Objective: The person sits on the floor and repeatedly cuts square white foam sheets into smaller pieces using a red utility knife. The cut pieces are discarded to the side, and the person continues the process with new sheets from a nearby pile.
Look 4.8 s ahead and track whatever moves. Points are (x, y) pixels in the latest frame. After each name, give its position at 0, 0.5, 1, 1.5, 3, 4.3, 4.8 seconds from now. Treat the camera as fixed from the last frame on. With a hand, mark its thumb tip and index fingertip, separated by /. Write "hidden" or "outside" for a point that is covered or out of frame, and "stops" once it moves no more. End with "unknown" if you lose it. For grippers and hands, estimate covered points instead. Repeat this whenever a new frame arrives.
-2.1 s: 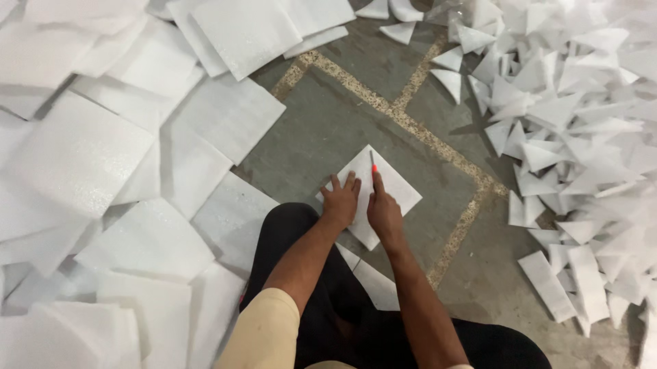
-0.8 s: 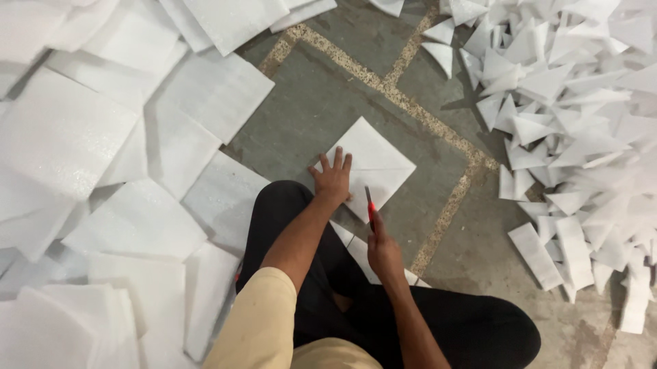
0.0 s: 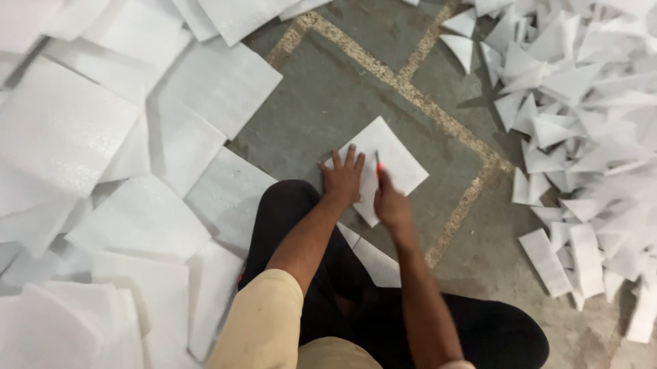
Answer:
red utility knife: (380, 169) (382, 232) (386, 154) (381, 234) (382, 252) (409, 211) (390, 246)
square white foam sheet: (375, 172) (380, 171) (379, 174) (378, 175) (379, 180) (379, 216) (367, 244)
left hand: (358, 202)/(362, 155) (367, 201)/(360, 167) (367, 203)/(365, 159) (367, 203)/(364, 159) (367, 203)/(370, 166) (377, 201)/(376, 185) (372, 236)/(370, 223)
right hand: (379, 188)/(382, 167) (382, 261)/(389, 234) (383, 176)/(388, 154) (383, 258)/(386, 233) (383, 279)/(393, 257) (387, 220)/(385, 217) (372, 256)/(388, 236)

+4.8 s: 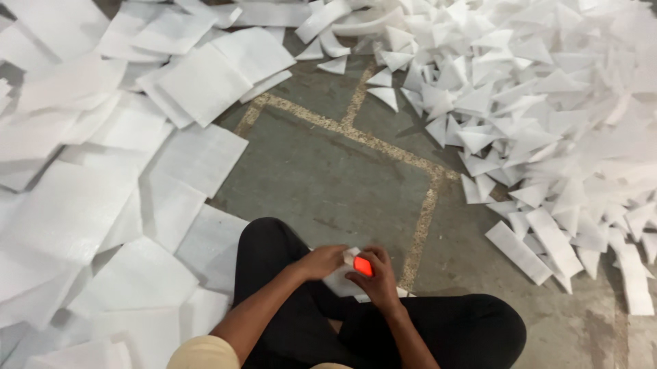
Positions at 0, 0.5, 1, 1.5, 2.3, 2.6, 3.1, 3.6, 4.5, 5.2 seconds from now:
red utility knife: (362, 265) (403, 246) (403, 262) (428, 249) (391, 242) (389, 246) (465, 270) (465, 259) (371, 238) (340, 173)
square white foam sheet: (345, 271) (358, 253) (374, 280) (423, 179) hidden hidden hidden hidden hidden hidden
square white foam sheet: (133, 281) (133, 281) (133, 281) (133, 281) (121, 303) (175, 257) (413, 247) (392, 266) (338, 205) (339, 202)
left hand: (349, 263)/(348, 254) (345, 246)/(334, 229) (360, 286)/(358, 250) (441, 204)/(444, 158) (123, 307)/(77, 283) (171, 221)/(156, 215) (373, 231)/(376, 218) (368, 240)/(372, 237) (329, 233)/(328, 201) (333, 233)/(331, 196)
right hand: (349, 278)/(358, 256) (379, 258)/(391, 250) (391, 271)/(404, 257) (425, 251)/(419, 247) (384, 244)/(383, 240) (378, 255)/(381, 248) (457, 264)/(447, 258) (463, 261)/(443, 254) (373, 264)/(381, 239) (343, 191)/(342, 172)

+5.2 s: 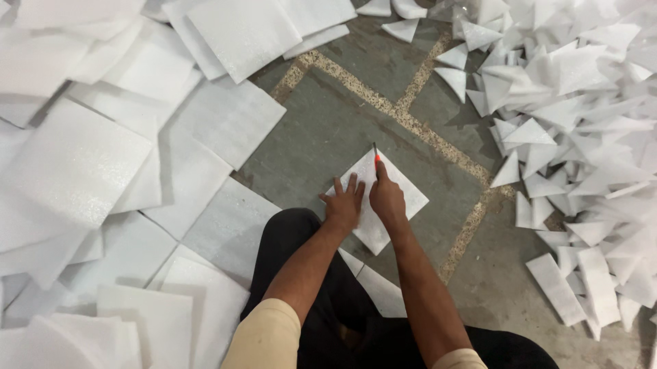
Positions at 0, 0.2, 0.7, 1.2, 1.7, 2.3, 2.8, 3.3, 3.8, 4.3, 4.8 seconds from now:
red utility knife: (378, 161) (378, 174) (380, 274) (386, 187) (383, 176) (386, 246) (381, 176) (382, 283) (388, 225) (386, 180) (392, 272)
left hand: (355, 224)/(361, 183) (354, 213)/(363, 177) (359, 214)/(357, 197) (359, 225)/(364, 178) (361, 226)/(364, 178) (370, 224)/(362, 191) (367, 226)/(363, 182) (367, 222)/(363, 192) (363, 216)/(372, 188) (364, 208)/(370, 186) (367, 219)/(372, 190)
right hand: (377, 182)/(381, 160) (380, 197)/(381, 175) (384, 306)/(388, 276) (385, 211)/(391, 187) (384, 197)/(386, 178) (386, 277)/(394, 250) (381, 198)/(385, 177) (385, 312)/(389, 284) (385, 250)/(393, 227) (383, 199)/(388, 179) (394, 300)/(403, 278)

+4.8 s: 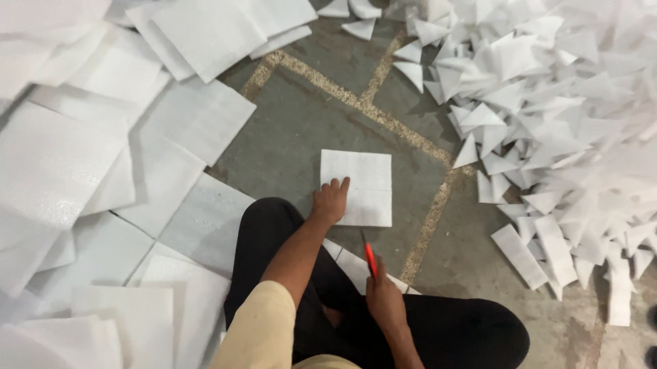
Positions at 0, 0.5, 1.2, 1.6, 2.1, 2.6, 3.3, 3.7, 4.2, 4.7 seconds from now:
red utility knife: (370, 254) (404, 223) (382, 212) (366, 244) (365, 246) (413, 243) (449, 242) (413, 234) (399, 235) (400, 232)
square white foam sheet: (356, 189) (364, 219) (361, 212) (344, 206) (349, 254) (370, 262) hidden hidden hidden hidden
square white foam sheet: (51, 167) (51, 167) (51, 167) (51, 167) (51, 167) (51, 167) (51, 167) (51, 167) (14, 170) (249, 128)
left hand: (343, 209)/(345, 180) (340, 207)/(324, 182) (354, 207)/(356, 200) (338, 199)/(331, 186) (346, 272)/(346, 245) (356, 257)/(351, 224) (533, 142)/(528, 87) (174, 153)/(131, 122) (79, 184)/(65, 166) (242, 160)/(233, 137)
right hand: (373, 279)/(380, 259) (392, 231)/(392, 235) (367, 223)/(366, 220) (353, 253)/(362, 243) (350, 268)/(355, 245) (398, 256)/(405, 251) (439, 247)/(428, 247) (401, 239)/(404, 238) (384, 236)/(391, 233) (390, 243)/(394, 237)

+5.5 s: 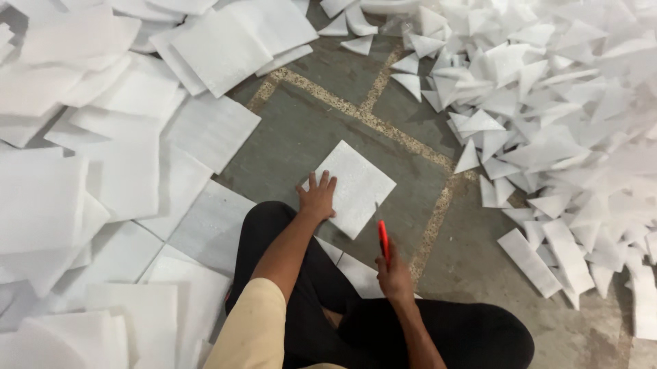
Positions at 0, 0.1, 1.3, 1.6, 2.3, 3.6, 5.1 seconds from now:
red utility knife: (383, 236) (372, 232) (365, 268) (365, 245) (350, 158) (356, 178) (359, 179)
left hand: (334, 216)/(334, 177) (335, 223)/(338, 181) (340, 226)/(339, 182) (343, 210)/(341, 205) (342, 217)/(339, 179) (348, 223)/(340, 185) (344, 208)/(347, 186)
right hand: (381, 258)/(391, 237) (371, 254)/(380, 229) (371, 292)/(369, 265) (368, 271)/(371, 246) (352, 177)/(354, 157) (358, 198)/(360, 179) (359, 196)/(361, 176)

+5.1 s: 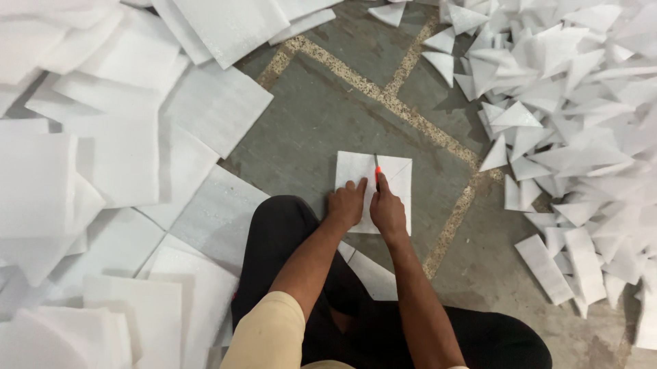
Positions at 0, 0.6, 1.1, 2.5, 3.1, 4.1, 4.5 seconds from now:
red utility knife: (378, 173) (392, 243) (426, 217) (388, 248) (417, 251) (430, 239) (419, 236)
square white foam sheet: (374, 193) (375, 194) (379, 208) (375, 260) (388, 282) hidden hidden
square white foam sheet: (113, 161) (113, 161) (113, 161) (113, 161) (113, 161) (113, 161) (226, 133)
left hand: (358, 201)/(363, 178) (355, 213)/(365, 186) (361, 196)/(350, 171) (371, 279)/(375, 243) (401, 283)/(400, 245) (139, 175)/(99, 139) (256, 159)/(257, 131)
right hand: (377, 192)/(381, 170) (392, 271)/(401, 253) (409, 222)/(406, 224) (377, 278)/(386, 248) (420, 266)/(426, 252) (415, 237)/(425, 228) (408, 245)/(416, 236)

